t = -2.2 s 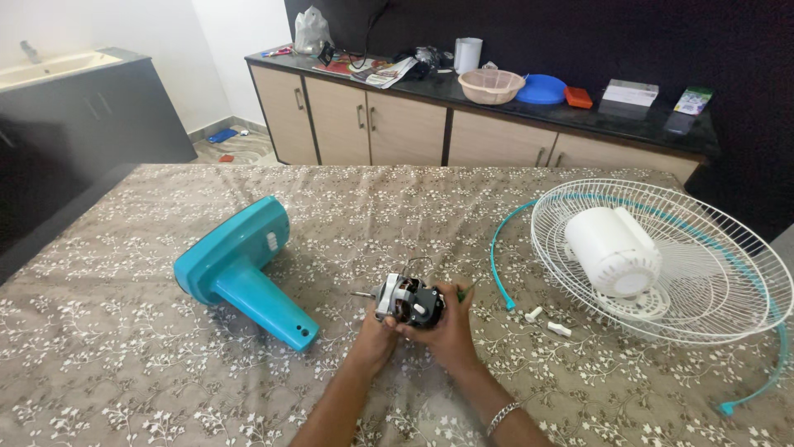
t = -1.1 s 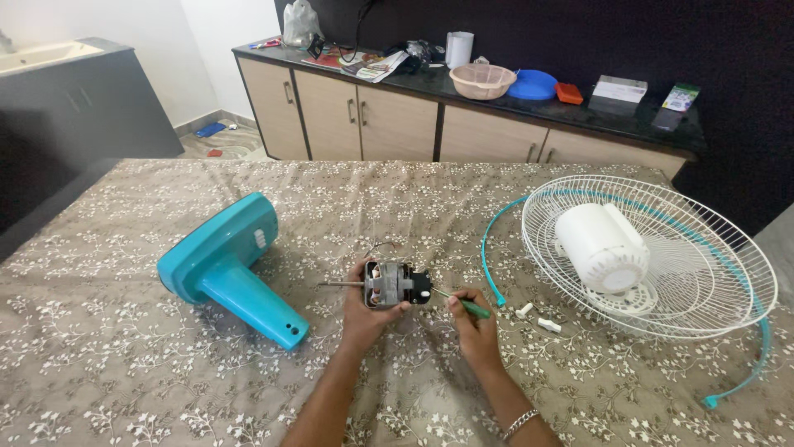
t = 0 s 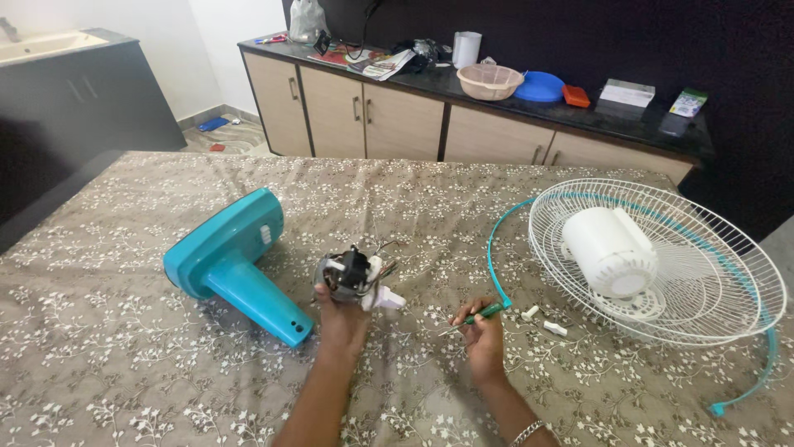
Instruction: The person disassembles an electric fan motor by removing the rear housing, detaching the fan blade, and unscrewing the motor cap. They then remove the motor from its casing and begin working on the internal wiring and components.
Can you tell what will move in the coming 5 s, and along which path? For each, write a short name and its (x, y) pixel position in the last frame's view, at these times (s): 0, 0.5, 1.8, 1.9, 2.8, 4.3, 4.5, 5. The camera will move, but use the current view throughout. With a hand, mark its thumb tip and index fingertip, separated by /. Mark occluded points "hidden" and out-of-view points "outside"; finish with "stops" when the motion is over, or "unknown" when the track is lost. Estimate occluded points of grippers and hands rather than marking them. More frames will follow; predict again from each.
metal fan motor with wires and white bracket: (347, 276) (346, 266) (365, 271) (366, 271) (380, 270) (370, 284) (369, 284) (375, 296)
green-handled screwdriver: (481, 314) (454, 314) (443, 321) (442, 323) (438, 336) (414, 351) (413, 347) (407, 342)
left hand: (314, 292)/(346, 262) (316, 277)/(359, 262) (332, 282)/(381, 273) (330, 284)/(380, 272) (350, 279)/(386, 277) (334, 284)/(372, 274) (332, 285)/(370, 276) (336, 291)/(374, 280)
right hand: (474, 315)/(474, 311) (443, 318)/(440, 319) (420, 330)/(426, 307) (423, 329)/(426, 306) (410, 345)/(417, 330) (393, 366)/(387, 346) (394, 358)/(389, 344) (386, 367)/(391, 325)

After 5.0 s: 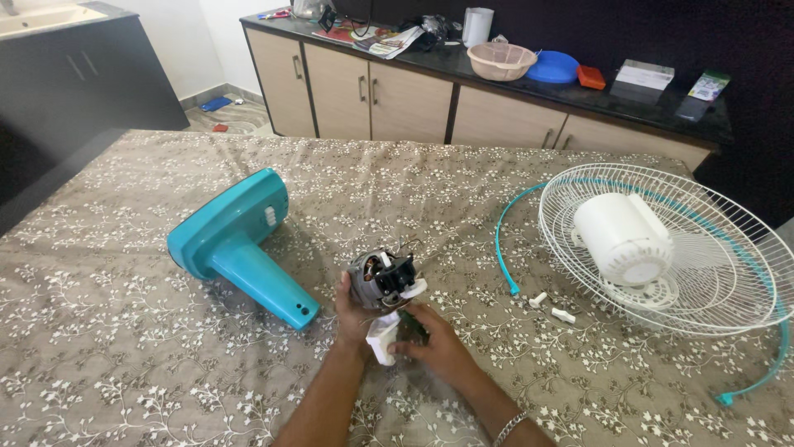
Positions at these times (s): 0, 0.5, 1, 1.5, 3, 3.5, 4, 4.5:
metal fan motor with wires and white bracket: (381, 281) (388, 281) (386, 269) (378, 258) (417, 290) (426, 303) (415, 296) (417, 288)
green-handled screwdriver: (413, 327) (420, 326) (430, 315) (442, 310) (491, 292) (477, 299) (481, 299) (470, 317)
left hand: (341, 275)/(380, 264) (349, 274)/(389, 267) (354, 269)/(386, 262) (369, 274)/(347, 259) (419, 321)/(403, 263) (426, 338)/(415, 276) (411, 330)/(411, 267) (407, 316)/(401, 254)
right hand: (391, 351)/(397, 310) (396, 354)/(402, 315) (405, 333)/(405, 309) (414, 325)/(430, 288) (495, 285)/(480, 290) (487, 286)/(466, 292) (493, 281)/(473, 290) (473, 315)/(472, 311)

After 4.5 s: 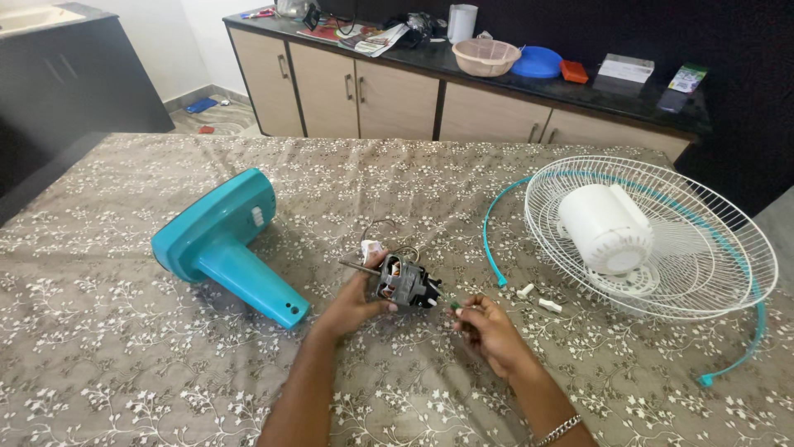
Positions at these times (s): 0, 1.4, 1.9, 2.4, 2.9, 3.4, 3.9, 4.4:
metal fan motor with wires and white bracket: (404, 283) (385, 273) (371, 256) (379, 256) (384, 258) (384, 258) stops
green-handled screwdriver: (458, 310) (429, 315) (419, 296) (426, 295) (428, 297) (429, 299) (424, 295) (417, 290)
left hand: (395, 312)/(388, 250) (395, 294)/(367, 250) (382, 276)/(350, 237) (390, 275)/(362, 237) (394, 276)/(367, 236) (396, 277)/(368, 236) stops
right hand: (461, 308)/(460, 305) (430, 308)/(414, 312) (419, 287)/(399, 290) (427, 287)/(406, 293) (430, 288)/(409, 297) (429, 291)/(411, 299) (427, 296)/(420, 304) (418, 290)/(426, 293)

